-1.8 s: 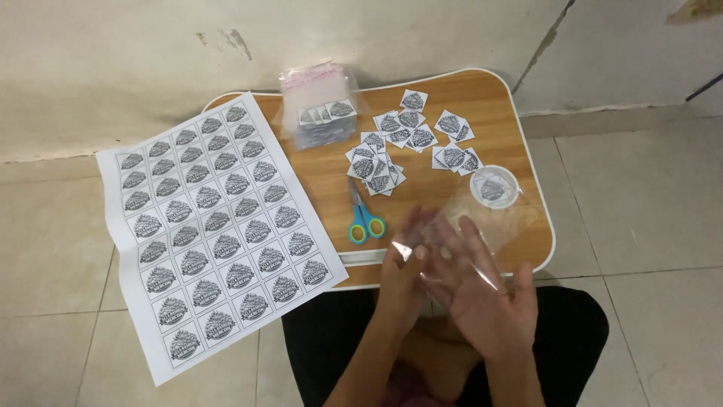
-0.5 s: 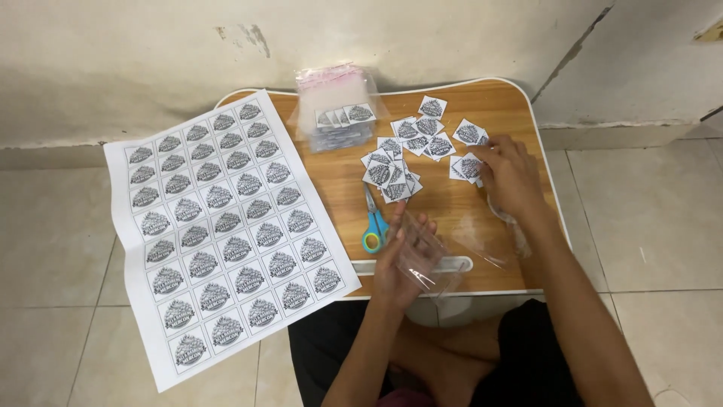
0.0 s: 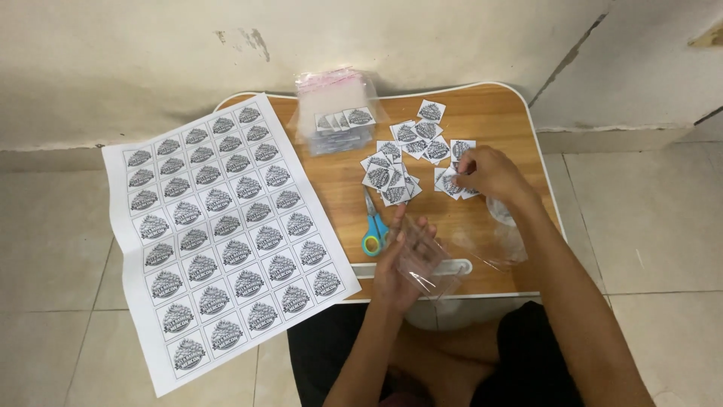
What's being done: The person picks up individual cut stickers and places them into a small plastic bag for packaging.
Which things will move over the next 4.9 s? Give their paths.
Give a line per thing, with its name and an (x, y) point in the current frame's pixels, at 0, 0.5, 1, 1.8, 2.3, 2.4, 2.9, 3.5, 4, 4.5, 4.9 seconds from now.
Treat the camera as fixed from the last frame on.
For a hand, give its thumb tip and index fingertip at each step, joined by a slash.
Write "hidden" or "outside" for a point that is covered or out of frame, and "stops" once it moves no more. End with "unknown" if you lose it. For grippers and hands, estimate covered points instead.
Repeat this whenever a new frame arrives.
small clear plastic bag: (427, 262) (423, 264) (427, 260) (446, 247) (442, 243) (441, 242) (441, 245) (442, 251) (453, 259) (474, 236) (467, 246)
square cut logo sticker: hidden (449, 184) (462, 207) (507, 257) (485, 254) (482, 259) (468, 270) (453, 278) (448, 271) (473, 265) (477, 273)
left hand: (401, 232)/(400, 205) (400, 234)/(399, 208) (404, 232)/(403, 206) (412, 229)/(414, 201) (418, 231)/(398, 200) (418, 230)/(400, 199) (415, 234)/(408, 197) (424, 243)/(428, 200) (429, 249)/(442, 203) (460, 264)/(460, 228) (415, 230)/(431, 235)
right hand: (455, 185)/(461, 176) (447, 189)/(451, 176) (472, 203)/(467, 184) (529, 272)/(524, 259) (519, 295)/(503, 272) (515, 302)/(497, 277) (502, 308)/(481, 286) (485, 310)/(466, 293) (492, 302)/(469, 282) (506, 301)/(489, 280) (517, 307)/(496, 287)

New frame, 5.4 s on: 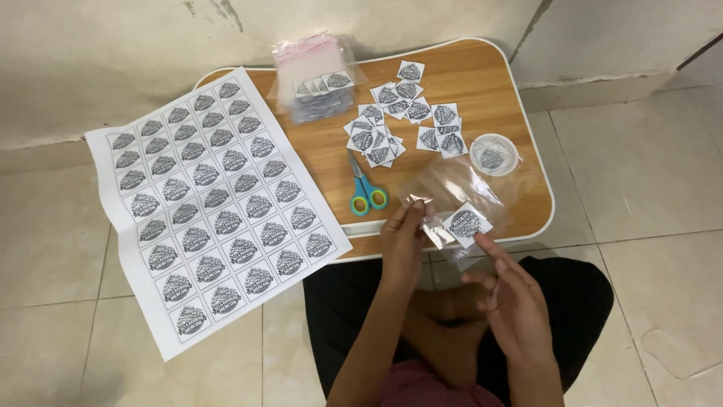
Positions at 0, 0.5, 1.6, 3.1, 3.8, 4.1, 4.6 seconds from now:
small clear plastic bag: (452, 210) (464, 212) (452, 208) (470, 217) (479, 234) (487, 238) (469, 235)
square cut logo sticker: (467, 225) (463, 225) (456, 220) (467, 222) (475, 225) (483, 224) (472, 228)
left hand: (417, 208)/(426, 201) (432, 220)/(436, 212) (428, 220)/(433, 217) (442, 228)/(446, 226) (461, 242)/(464, 232) (467, 246)/(467, 233) (422, 205)/(428, 196)
right hand: (500, 265)/(484, 240) (502, 262)/(481, 240) (510, 265)/(491, 237) (520, 262)/(486, 243) (519, 268)/(491, 250) (524, 269)/(496, 246) (516, 274)/(487, 254)

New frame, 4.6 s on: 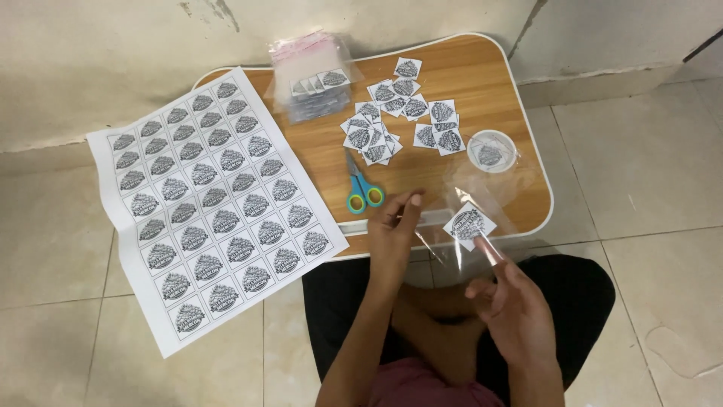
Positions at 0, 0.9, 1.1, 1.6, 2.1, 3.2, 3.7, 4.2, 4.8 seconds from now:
small clear plastic bag: (465, 232) (474, 248) (475, 248) (467, 240) (474, 242) (493, 206) (513, 219) (497, 210) (410, 185)
square cut logo sticker: (469, 225) (464, 224) (462, 222) (452, 218) (453, 222) (465, 220) (475, 230) (460, 237) (388, 213)
left hand: (418, 203)/(425, 193) (439, 215)/(445, 209) (437, 215)/(443, 210) (430, 213)/(434, 207) (433, 218)/(436, 213) (450, 233)/(447, 227) (460, 242)/(453, 218) (441, 231)/(443, 230) (367, 210)/(372, 211)
right hand: (513, 271)/(484, 251) (505, 271)/(473, 242) (503, 271)/(472, 243) (495, 273)/(464, 243) (491, 269)/(462, 244) (488, 259)/(483, 243) (504, 256)/(496, 250) (482, 261)/(480, 250) (563, 265)/(565, 249)

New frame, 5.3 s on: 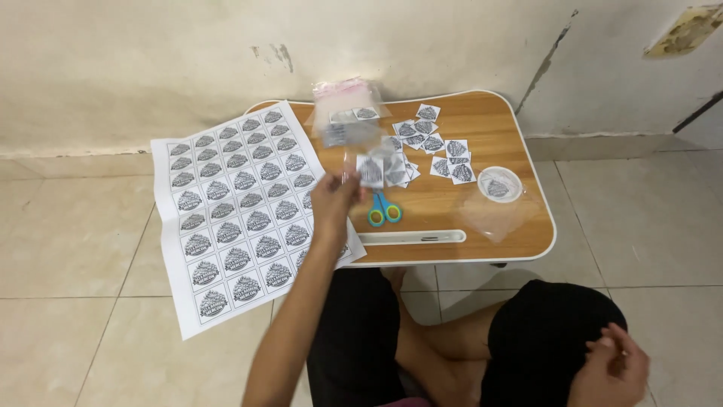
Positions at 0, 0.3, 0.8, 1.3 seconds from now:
small clear plastic bag: (378, 156) (363, 98) (365, 138) (373, 119)
square cut logo sticker: (369, 171) (362, 98) (365, 145) (365, 131)
left hand: (355, 176)/(355, 182) (349, 102)/(348, 99) (357, 147)/(345, 138) (428, 170)/(431, 157)
right hand: (608, 344)/(615, 330) (572, 354)/(580, 338) (559, 361)/(572, 347) (567, 361)/(582, 347)

